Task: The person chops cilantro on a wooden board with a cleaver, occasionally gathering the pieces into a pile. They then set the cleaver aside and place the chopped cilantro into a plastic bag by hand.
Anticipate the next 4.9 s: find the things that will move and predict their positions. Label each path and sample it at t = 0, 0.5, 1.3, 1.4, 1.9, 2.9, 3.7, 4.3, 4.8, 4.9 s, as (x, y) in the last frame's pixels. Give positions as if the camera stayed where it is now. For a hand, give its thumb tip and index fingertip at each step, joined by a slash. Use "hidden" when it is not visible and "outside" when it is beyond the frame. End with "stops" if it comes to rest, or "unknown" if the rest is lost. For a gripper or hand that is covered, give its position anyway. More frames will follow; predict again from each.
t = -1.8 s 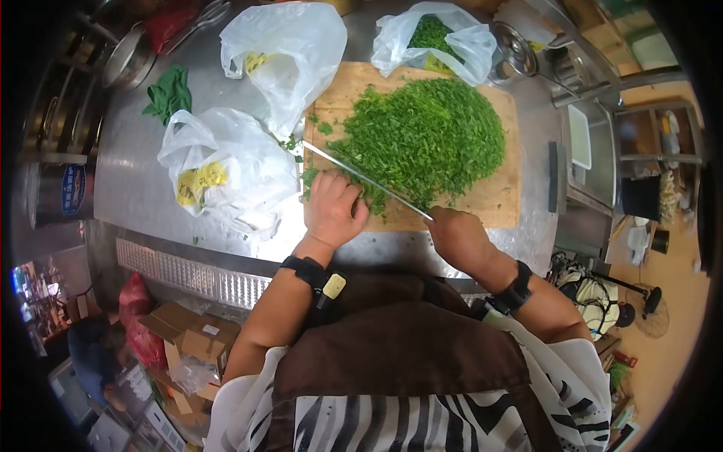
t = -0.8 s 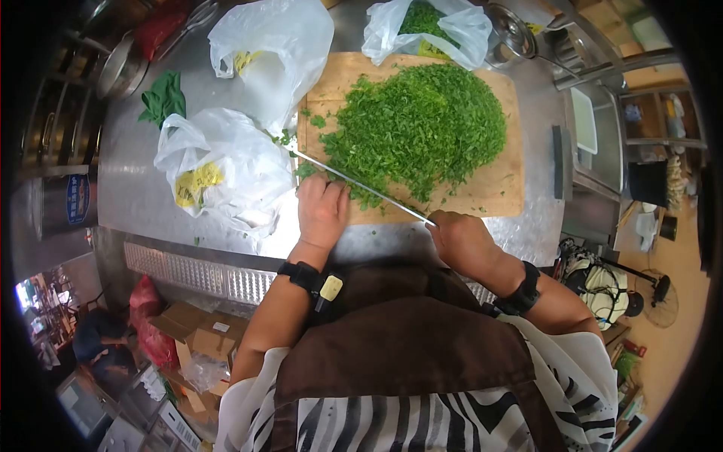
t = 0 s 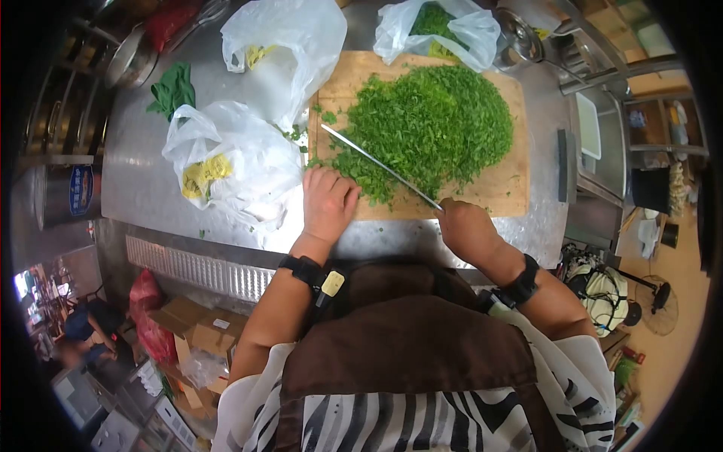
steel cleaver: (382, 166) (387, 155) (406, 164) (407, 164) (402, 168) (384, 180) (380, 186) (380, 196) stops
left hand: (356, 189)/(351, 186) (352, 191)/(345, 186) (345, 184)/(345, 173) (347, 185)/(348, 174) (369, 189)/(367, 181) (367, 195)/(364, 191) (362, 205)/(361, 200) (356, 208)/(359, 201) (354, 215)/(356, 205) (352, 214)/(355, 205)
right hand: (438, 215)/(446, 216) (438, 208)/(447, 211) (454, 219)/(462, 223) (454, 220)/(462, 222) (455, 220)/(462, 218) (447, 219)/(455, 217) (443, 223)/(452, 221) stops

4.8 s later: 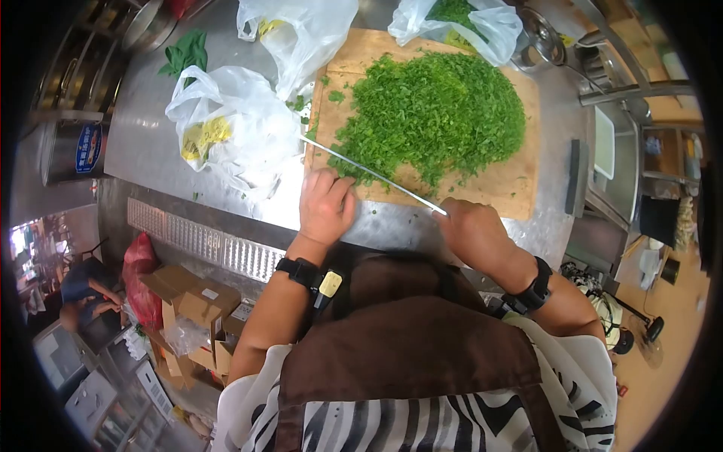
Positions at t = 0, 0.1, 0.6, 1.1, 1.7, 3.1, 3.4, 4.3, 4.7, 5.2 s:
steel cleaver: (374, 175) (373, 178) (373, 186) (369, 189) (369, 194) (377, 152) (376, 144) (362, 176) (365, 162) (371, 151)
left hand: (347, 192)/(351, 181) (346, 191)/(349, 182) (346, 189)/(343, 184) (348, 197)/(340, 196) (339, 201)/(337, 198) (341, 190)/(333, 197) (343, 190)/(338, 190) (337, 201)/(339, 197) (337, 189)/(339, 182) (339, 190)/(343, 182)
right hand: (438, 217)/(447, 215) (438, 217)/(447, 215) (436, 218)/(446, 218) (433, 222)/(444, 218) (430, 225)/(440, 222) (436, 200)/(447, 201) (435, 196)/(446, 196) (417, 216)/(429, 215) (422, 211)/(434, 211) (428, 207)/(439, 209)

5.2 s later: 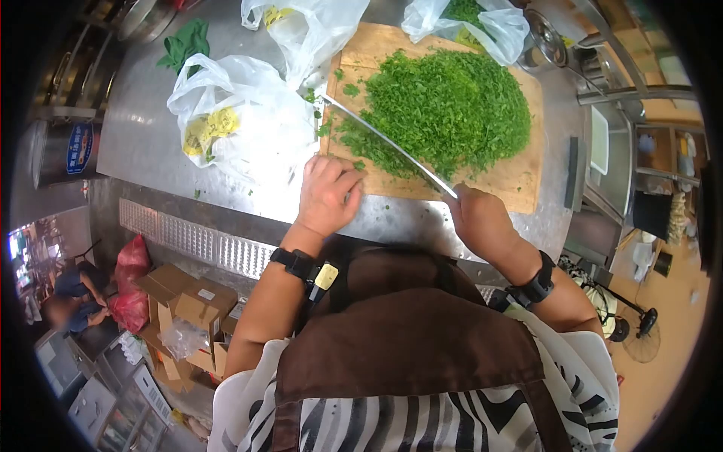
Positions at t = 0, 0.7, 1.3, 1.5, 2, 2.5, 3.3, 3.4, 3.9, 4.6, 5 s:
steel cleaver: (390, 146) (384, 157) (381, 181) (382, 164) (391, 142) (396, 135) (522, 109) (550, 122) (562, 147) (561, 146) (553, 141)
left hand: (357, 185)/(362, 177) (350, 190)/(353, 186) (338, 194)/(343, 188) (328, 179)/(331, 171) (329, 141)/(329, 126) (333, 134)/(341, 122) (355, 101)/(358, 99) (398, 109)/(405, 102) (496, 151)/(512, 136) (514, 142)/(522, 140) (513, 144)/(517, 143)
right hand: (447, 202)/(457, 203) (440, 204)/(450, 201) (436, 214)/(446, 213) (441, 207)/(451, 207) (446, 196)/(456, 198) (448, 191)/(457, 195) (533, 196)/(534, 205) (550, 198)/(547, 207) (560, 215)/(555, 225) (565, 212)/(559, 221) (557, 210)/(553, 219)

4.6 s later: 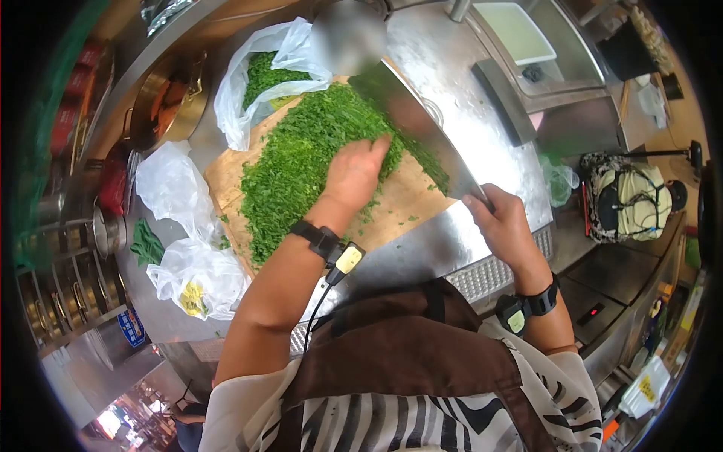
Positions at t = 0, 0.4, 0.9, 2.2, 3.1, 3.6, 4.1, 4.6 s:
steel cleaver: (415, 128) (403, 128) (274, 240) (262, 250) (264, 274) (263, 247) (287, 213) (390, 193)
left hand: (375, 161)/(382, 151) (358, 179)/(362, 174) (221, 276)/(216, 271) (264, 271)/(259, 266) (266, 285)/(263, 283) (259, 273)/(256, 270) (219, 220)/(217, 213) (292, 111)/(293, 101)
right hand: (466, 200)/(473, 207) (458, 202)/(464, 211) (340, 265)/(356, 265) (318, 274)/(330, 268) (320, 289)/(332, 285) (321, 274)/(333, 270) (350, 276)/(367, 277) (426, 272)/(434, 293)

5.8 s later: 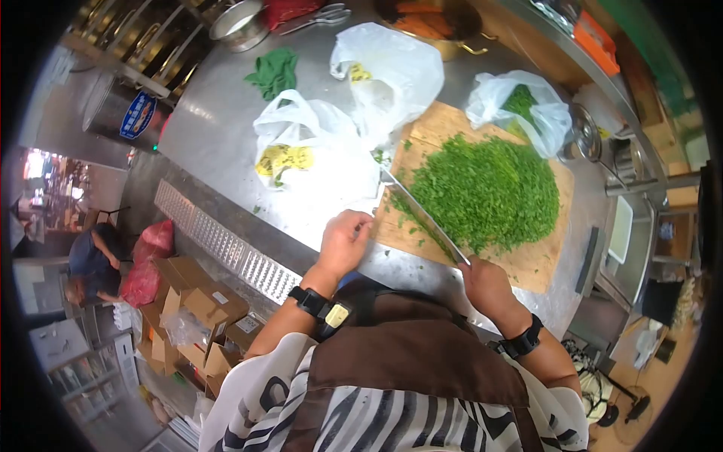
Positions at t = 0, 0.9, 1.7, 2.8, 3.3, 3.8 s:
steel cleaver: (426, 218) (496, 194) stops
white plastic bag with yellow print: (313, 154) (310, 152) (300, 147) (265, 232) (256, 233) (233, 244)
left hand: (368, 225)/(368, 223) (294, 157)/(290, 144) (262, 129)/(255, 120) (236, 253)/(248, 231) (234, 268)/(237, 256) (200, 269)/(205, 250)
right hand: (461, 268)/(470, 269) (506, 236)/(505, 249) (352, 159)/(358, 124) (288, 259)/(278, 210) (294, 244)/(290, 197) (277, 242)/(275, 207)

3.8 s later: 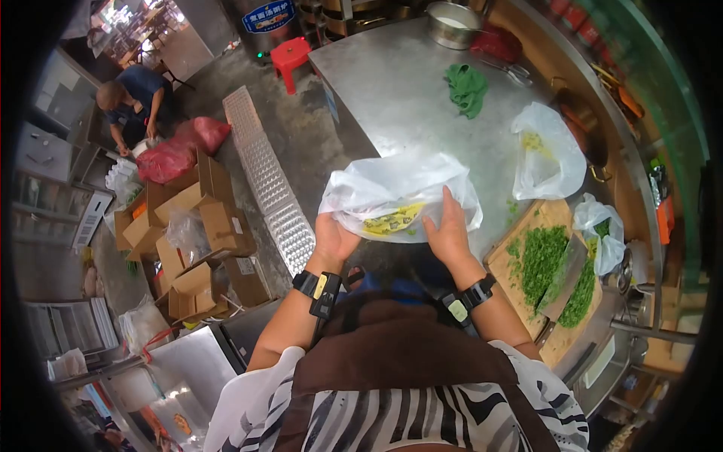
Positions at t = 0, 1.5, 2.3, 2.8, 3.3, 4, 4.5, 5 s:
white plastic bag with yellow print: (398, 197) (400, 210) (362, 233) (236, 285) (278, 248) (298, 251) (285, 257) (401, 198)
left hand: (342, 194)/(356, 180) (368, 199)/(399, 190) (354, 231)/(361, 222) (209, 282)/(212, 269) (229, 271)/(250, 251) (227, 243)/(238, 226) (215, 221)/(234, 207) (318, 198)/(307, 172)
right hand: (426, 221)/(444, 192) (401, 214)/(385, 218) (379, 218)/(373, 216) (338, 263)/(333, 260) (316, 246)/(309, 228) (416, 214)/(376, 209) (377, 215)/(374, 212) (471, 185)/(471, 188)

